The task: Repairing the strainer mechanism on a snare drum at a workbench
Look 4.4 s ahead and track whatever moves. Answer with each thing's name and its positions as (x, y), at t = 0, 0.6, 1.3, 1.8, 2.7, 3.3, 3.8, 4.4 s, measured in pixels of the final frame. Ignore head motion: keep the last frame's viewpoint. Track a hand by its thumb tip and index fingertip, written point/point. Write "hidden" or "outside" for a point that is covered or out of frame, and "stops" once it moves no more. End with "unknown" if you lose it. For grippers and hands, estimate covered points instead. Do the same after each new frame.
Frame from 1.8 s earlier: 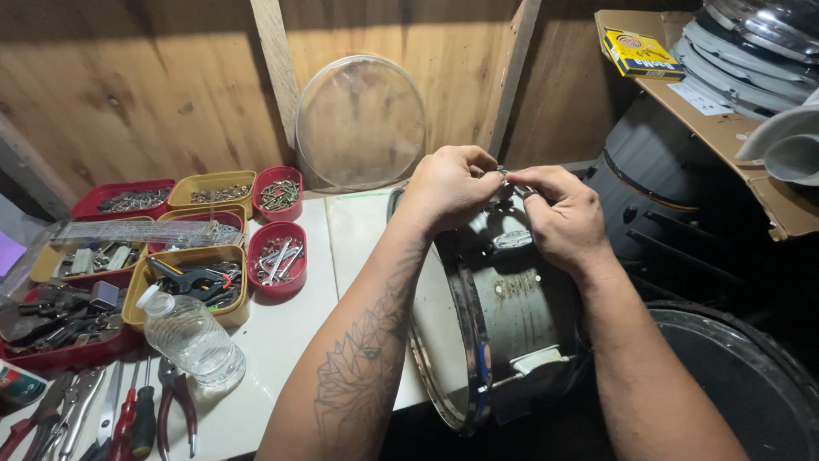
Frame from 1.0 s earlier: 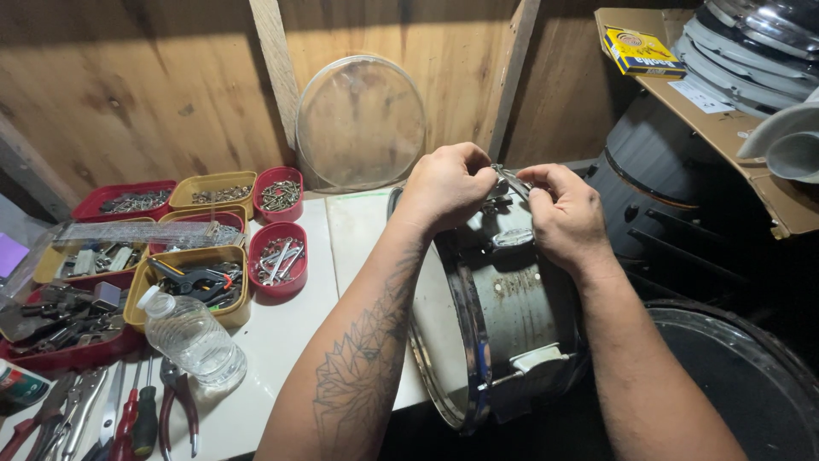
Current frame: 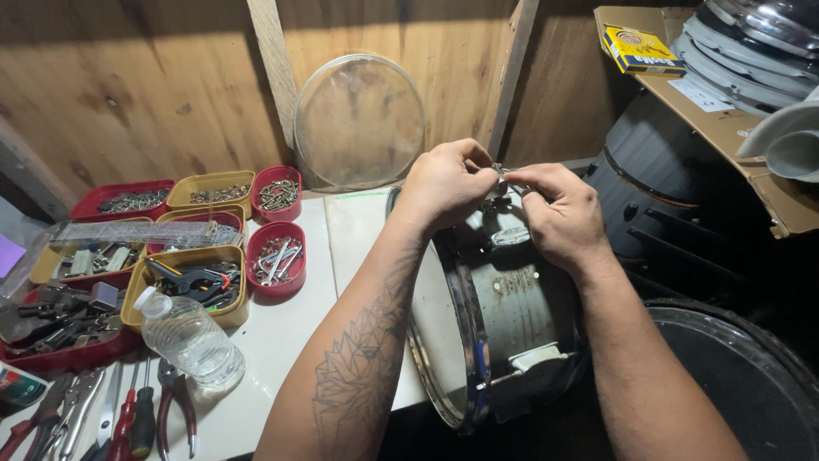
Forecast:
left hand: (492, 176)/(495, 169) (486, 163)/(493, 172) (481, 150)/(485, 160) (494, 181)/(487, 162) (493, 182)/(489, 165) (494, 177)/(481, 151) (491, 173)/(479, 152) (493, 180)/(494, 171)

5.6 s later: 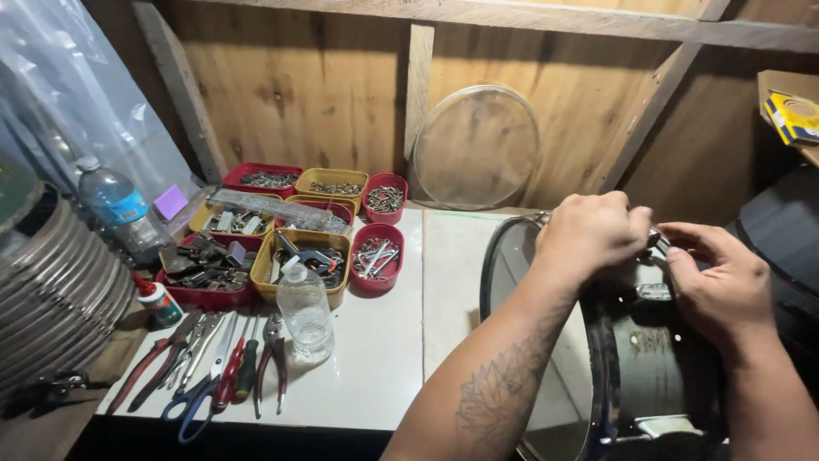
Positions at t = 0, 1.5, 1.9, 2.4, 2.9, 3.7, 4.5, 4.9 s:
metal snare drum: (627, 352) (476, 358) (502, 373) (530, 383) (546, 386) (543, 383) (550, 351) (554, 351)
left hand: (640, 209)/(624, 226) (511, 413)/(477, 348) (544, 433)/(534, 386) (566, 449)/(553, 401) (605, 387)/(600, 361) (565, 285)/(546, 273) (554, 377)/(529, 372) (553, 386)/(526, 381)
right hand: (673, 250)/(661, 231) (541, 334)/(534, 316) (572, 340)/(561, 337) (568, 436)/(563, 362) (554, 418)/(557, 358) (553, 416)/(586, 353) (565, 363)/(593, 309) (575, 363)/(591, 313)

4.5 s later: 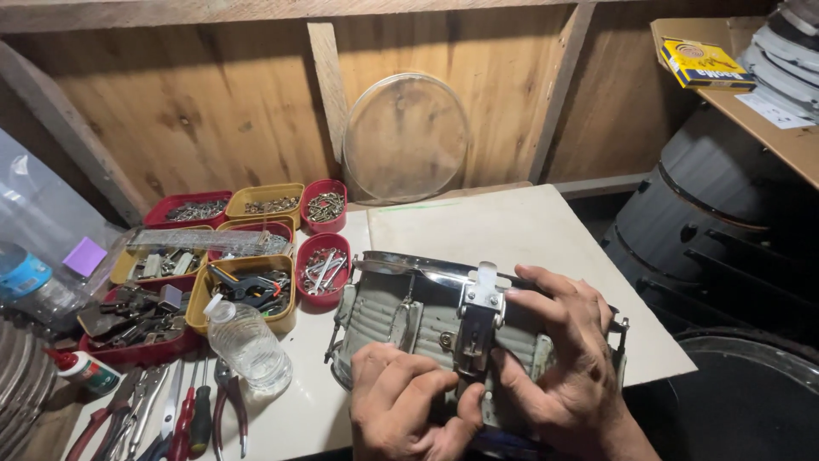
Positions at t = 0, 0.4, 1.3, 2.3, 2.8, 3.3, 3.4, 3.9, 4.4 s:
metal snare drum: (476, 351) (480, 350) (476, 305) (482, 329) (493, 328) (523, 321) (528, 318) (541, 316) (544, 315)
left hand: (478, 380)/(456, 379) (479, 389)/(456, 387) (444, 398)/(428, 407) (416, 297)/(410, 286) (442, 287)/(436, 278) (486, 274)/(477, 260) (495, 272)/(478, 259) (500, 271)/(497, 265) (507, 266)/(503, 266)
right hand: (497, 356)/(512, 299) (506, 355)/(510, 303) (479, 366)/(464, 362) (472, 259)/(478, 232) (498, 259)/(484, 222) (534, 257)/(530, 232) (542, 249)/(538, 232) (568, 240)/(553, 226) (576, 237)/(561, 223)

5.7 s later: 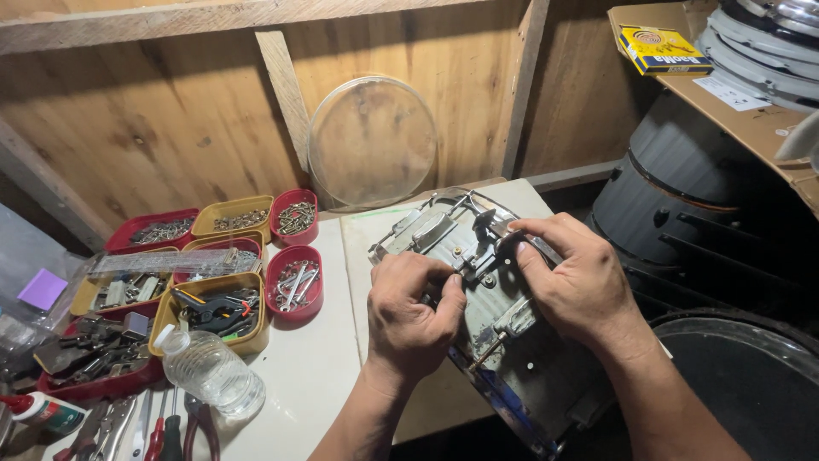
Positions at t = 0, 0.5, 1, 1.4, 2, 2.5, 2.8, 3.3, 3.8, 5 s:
metal snare drum: (499, 323) (507, 318) (518, 305) (535, 307) (544, 315) stops
left hand: (453, 279)/(450, 285) (471, 261)/(469, 261) (492, 240)/(495, 236) (513, 226)/(516, 219) (505, 221)/(512, 212) (502, 219)/(512, 212) (503, 221)/(512, 211) (503, 218)/(511, 210) (506, 217)/(515, 208) (504, 223)/(500, 217)
right hand: (522, 247)/(510, 227) (533, 235)/(521, 217) (555, 218)/(545, 202) (585, 225)/(577, 205) (581, 249)/(587, 217) (580, 244)/(588, 207) (581, 244)/(584, 199) (579, 243)/(583, 205) (580, 242)/(585, 202) (578, 246)/(561, 208)

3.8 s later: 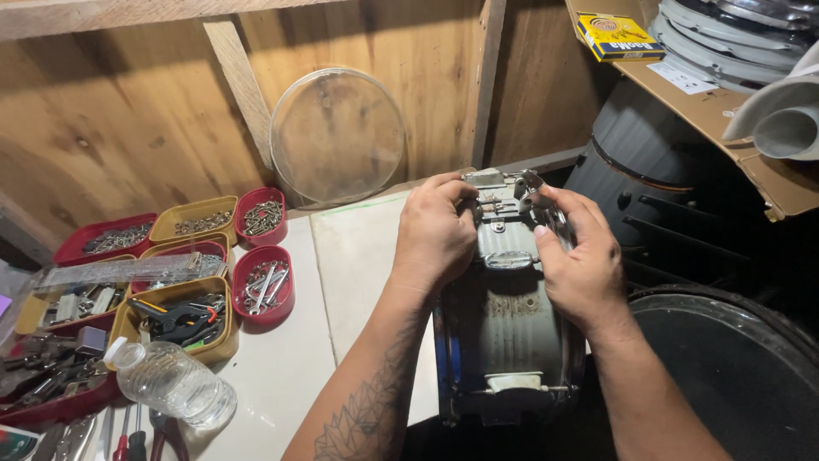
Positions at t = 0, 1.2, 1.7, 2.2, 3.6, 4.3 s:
left hand: (470, 206)/(478, 196) (468, 213)/(464, 207) (468, 217)/(465, 207) (473, 213)/(473, 198) (456, 212)/(456, 199) (455, 213)/(470, 199)
right hand: (541, 227)/(544, 188) (539, 232)/(521, 194) (540, 237)/(534, 189) (541, 239)/(530, 190) (547, 240)/(529, 184) (545, 244)/(564, 206)

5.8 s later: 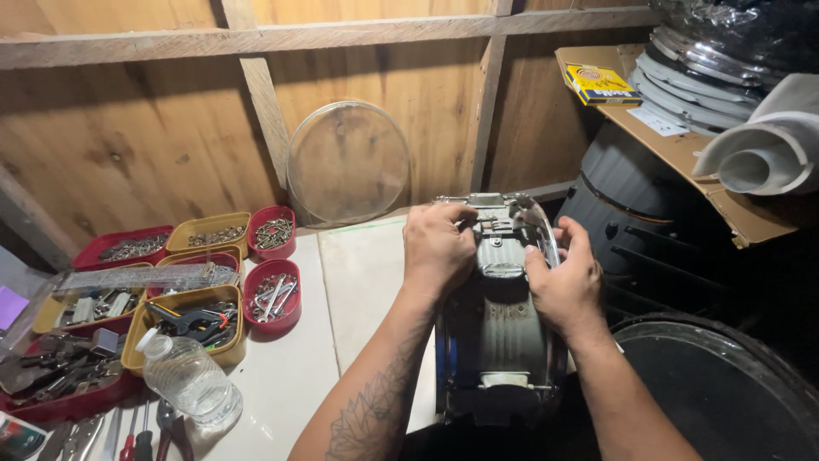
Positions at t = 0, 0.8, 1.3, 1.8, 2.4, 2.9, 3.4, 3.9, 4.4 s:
left hand: (468, 229)/(477, 215) (464, 235)/(472, 223) (462, 237)/(475, 227) (464, 236)/(479, 232) (465, 234)/(482, 230) (464, 230)/(472, 213) (461, 226)/(468, 191) (450, 229)/(453, 188) (459, 224)/(456, 193)
right hand: (532, 250)/(562, 223) (534, 251)/(549, 218) (535, 252)/(554, 220) (533, 255)/(571, 185) (516, 206)/(540, 152) (504, 210)/(507, 169) (494, 225)/(480, 209) (524, 198)/(515, 167) (534, 196)/(519, 172)

